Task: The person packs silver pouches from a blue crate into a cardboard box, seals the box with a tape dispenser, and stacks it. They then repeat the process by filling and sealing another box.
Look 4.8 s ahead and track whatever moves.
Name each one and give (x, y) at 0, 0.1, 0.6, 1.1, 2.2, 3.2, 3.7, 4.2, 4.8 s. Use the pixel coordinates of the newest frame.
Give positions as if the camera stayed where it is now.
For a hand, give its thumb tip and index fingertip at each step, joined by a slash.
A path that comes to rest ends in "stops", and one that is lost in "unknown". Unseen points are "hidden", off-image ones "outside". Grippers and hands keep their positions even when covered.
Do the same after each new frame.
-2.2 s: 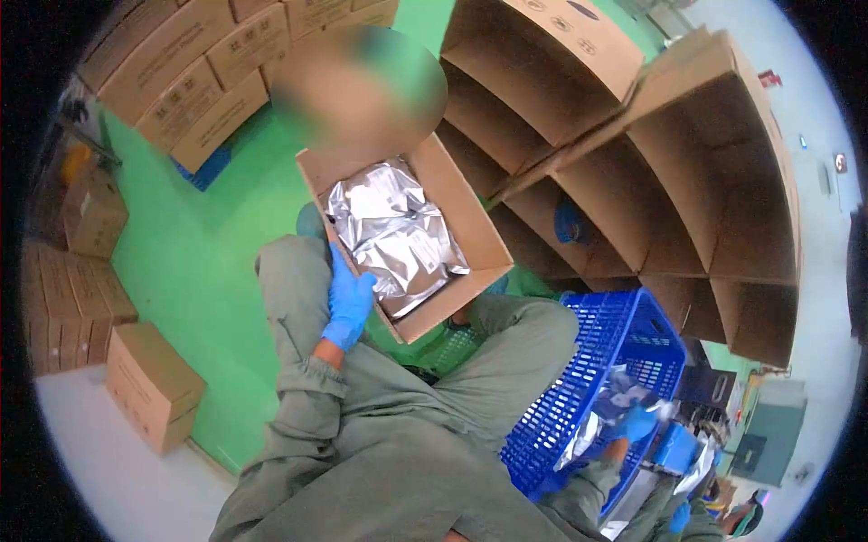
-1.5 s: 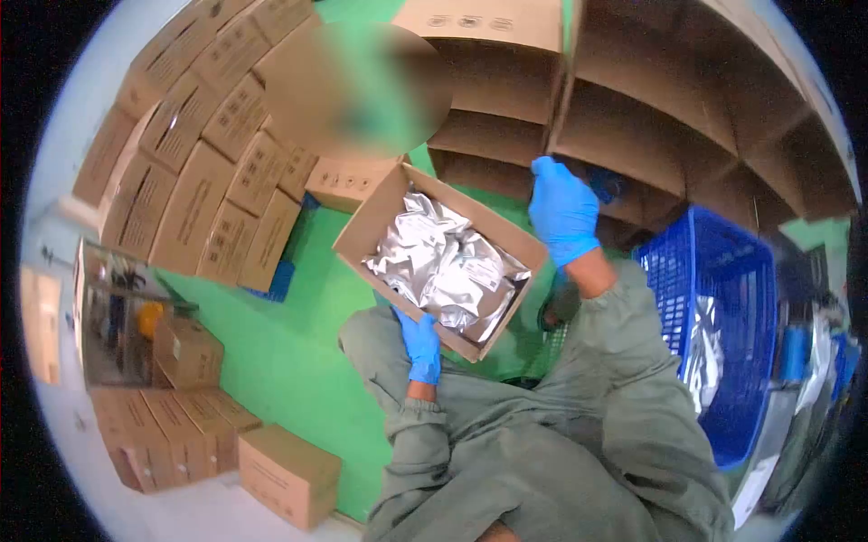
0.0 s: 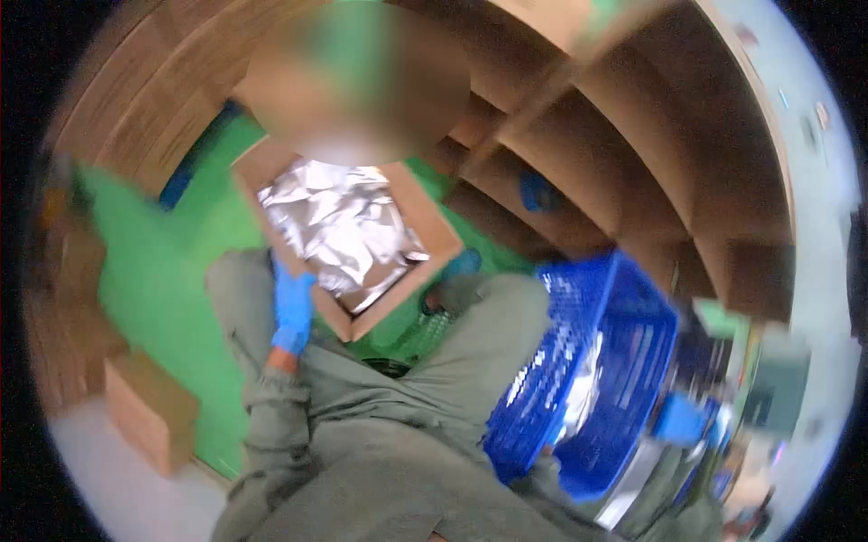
cardboard box: (346, 233) (357, 234) (347, 232) (321, 228) (326, 211) (357, 263) (338, 228) (335, 218) (341, 217)
silver pouch: hidden hidden (638, 302) (291, 196) (311, 193) hidden hidden hidden hidden
left hand: (309, 278)/(283, 254) (308, 275)/(275, 249) (315, 275)/(277, 248) (306, 277)/(269, 254) (311, 279)/(273, 247) (337, 271)/(308, 223) (334, 263)/(314, 199) (334, 264)/(311, 205) (378, 181)/(378, 150)
right hand: (565, 405)/(552, 411) (569, 395)/(556, 401) (657, 331)/(684, 347) (410, 219)/(425, 187) (307, 183)/(329, 150) (304, 82)/(353, 18) (332, 217)/(353, 183) (378, 200)/(398, 166) (370, 228)/(368, 212)

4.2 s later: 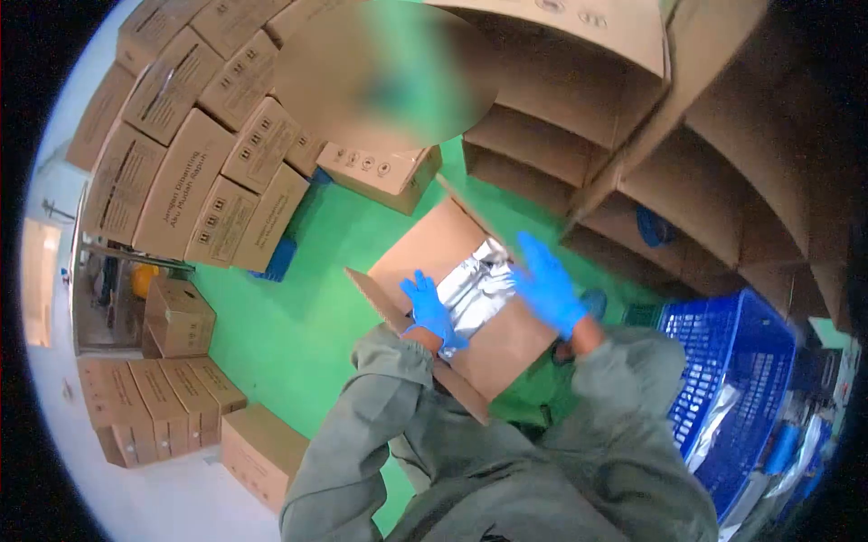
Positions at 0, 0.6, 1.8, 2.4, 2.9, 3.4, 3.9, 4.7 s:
blue tape dispenser: (655, 226) (655, 226) (655, 226) (644, 225) (578, 286) (492, 338) (461, 309) (426, 282)
left hand: (465, 340)/(433, 282) (501, 252)/(494, 218) (473, 322)/(477, 286) (461, 325)/(467, 296) (457, 323)/(464, 294) (461, 318)/(462, 300) (386, 228)/(389, 231) (420, 205)/(420, 231)
right hand: (506, 280)/(521, 238) (499, 300)/(493, 281) (507, 156)/(498, 161) (650, 215)/(654, 214) (589, 266)/(573, 279) (492, 343)/(498, 355) (463, 313)/(468, 315) (430, 278)/(446, 299)

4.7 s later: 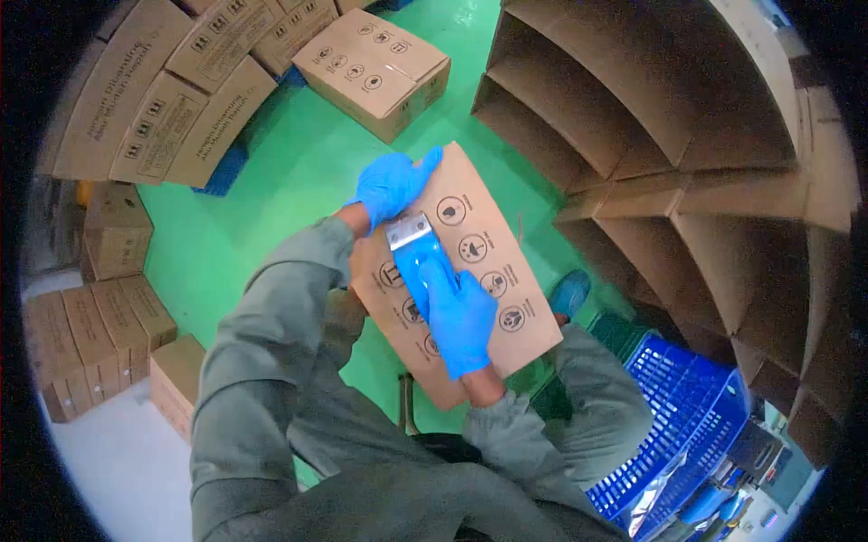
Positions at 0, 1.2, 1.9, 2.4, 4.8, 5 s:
cardboard box: (454, 274) (423, 278) (449, 276) (443, 242) (354, 39) (354, 39)
cardboard box: (658, 81) (658, 81) (658, 81) (658, 81) (506, 358) (493, 375)
blue tape dispenser: (423, 264) (521, 383) (672, 260) stops
silver pouch: hidden hidden hidden hidden (709, 491) (743, 481)
left hand: (436, 146)/(422, 177) (475, 362)/(489, 346) (449, 191)/(419, 151) (417, 116)/(370, 140) (336, 270)/(324, 250) (343, 274)/(335, 259)
right hand: (432, 264)/(442, 288) (511, 367)/(513, 372) (621, 270)/(642, 278) (498, 278)/(484, 274) (707, 524)/(714, 519) (737, 530)/(752, 524)

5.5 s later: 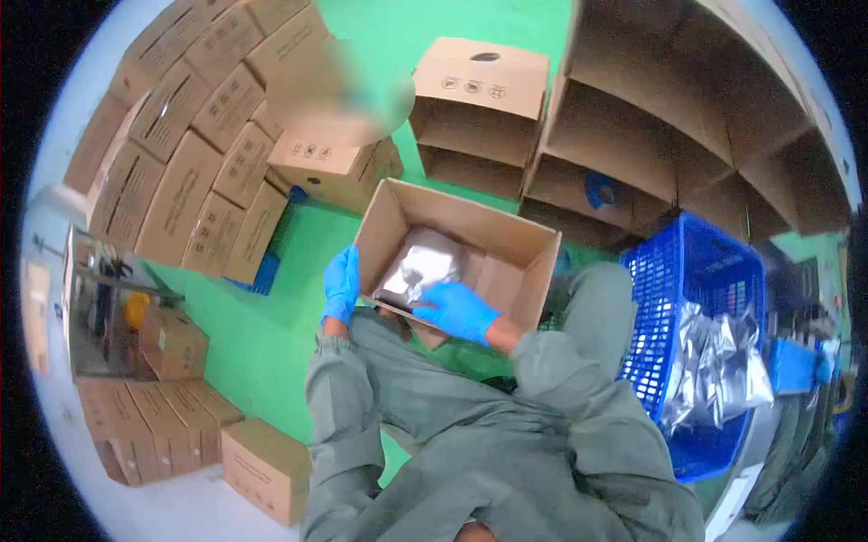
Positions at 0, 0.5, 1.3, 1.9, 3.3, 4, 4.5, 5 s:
silver pouch: hidden (737, 385) (730, 253) (476, 292) (476, 292) (476, 292) hidden hidden
silver pouch: hidden hidden hidden hidden (709, 374) (689, 189) (420, 262) (420, 262)
left hand: (352, 249)/(353, 250) (339, 250)/(337, 248) (344, 250)/(342, 253) (343, 247)/(341, 256) (352, 254)/(335, 247) (349, 248)/(335, 246) (350, 252)/(334, 249) (342, 249)/(325, 247)
right hand: (426, 309)/(432, 301) (748, 398)/(750, 404) (743, 307)/(747, 293) (520, 334)/(526, 327) (704, 408)/(715, 393) (711, 249)/(724, 227) (568, 242)/(573, 235) (750, 426)/(734, 426)

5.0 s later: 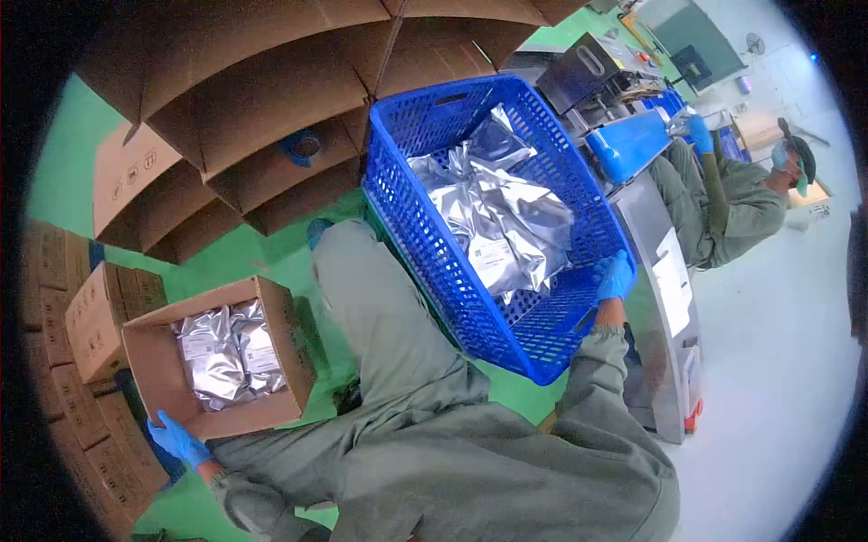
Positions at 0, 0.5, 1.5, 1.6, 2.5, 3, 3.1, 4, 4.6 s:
cardboard box: (217, 359) (217, 363) (214, 362) (214, 358) (215, 353) (203, 372) (205, 365) (214, 363) (195, 391)
silver pouch: (518, 241) (508, 218) (264, 346) (264, 346) (264, 346) (264, 346) (264, 346) hidden hidden
silver pouch: hidden hidden hidden hidden (493, 150) (190, 250) (165, 291) (194, 368) (194, 368)
silver pouch: hidden hidden hidden hidden hidden hidden hidden (516, 257) (436, 125)
left hand: (157, 410)/(150, 417) (159, 409)/(152, 413) (157, 408)/(149, 413) (157, 408)/(150, 413) (158, 412)/(148, 421) (150, 422)/(147, 419) (152, 425)/(147, 418) (166, 390)/(149, 388) (169, 420)/(152, 417)
right hand: (621, 243)/(605, 252) (537, 206)/(526, 208) (240, 280)/(223, 256) (326, 217)/(325, 197) (484, 142)/(500, 134) (136, 346)/(136, 306) (129, 360)/(133, 330) (570, 242)/(553, 250) (446, 196)/(487, 142)

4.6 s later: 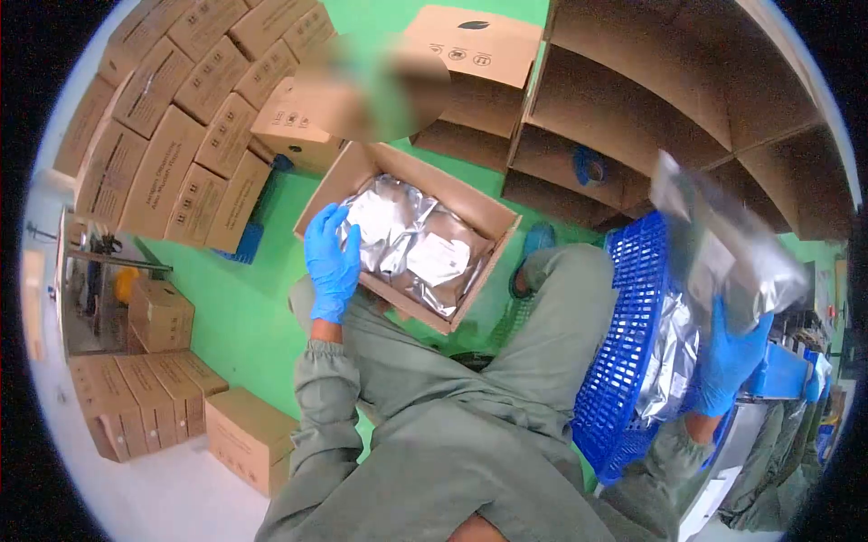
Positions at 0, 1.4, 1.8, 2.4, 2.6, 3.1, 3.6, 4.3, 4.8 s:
cardboard box: (410, 237) (403, 232) (407, 235) (412, 235) (408, 237) (401, 229) (404, 233) (389, 234) (417, 224)
silver pouch: (726, 251) (422, 234) (422, 234) (422, 234) (422, 234) (422, 234) hidden hidden hidden
left hand: (358, 230)/(346, 212) (423, 281)/(370, 239) (420, 278)/(372, 238) (428, 278)/(370, 240) (424, 279)/(370, 243) (400, 255)/(392, 228) (417, 198)/(407, 173) (407, 248)/(400, 220) (420, 244)/(414, 217)
right hand: (718, 297)/(751, 287) (399, 237)/(408, 230) (345, 207)/(343, 211) (410, 235)/(412, 208) (431, 154)/(435, 148) (418, 248)/(420, 215) (427, 237)/(423, 209) (387, 160)/(380, 169) (580, 155)/(586, 152)

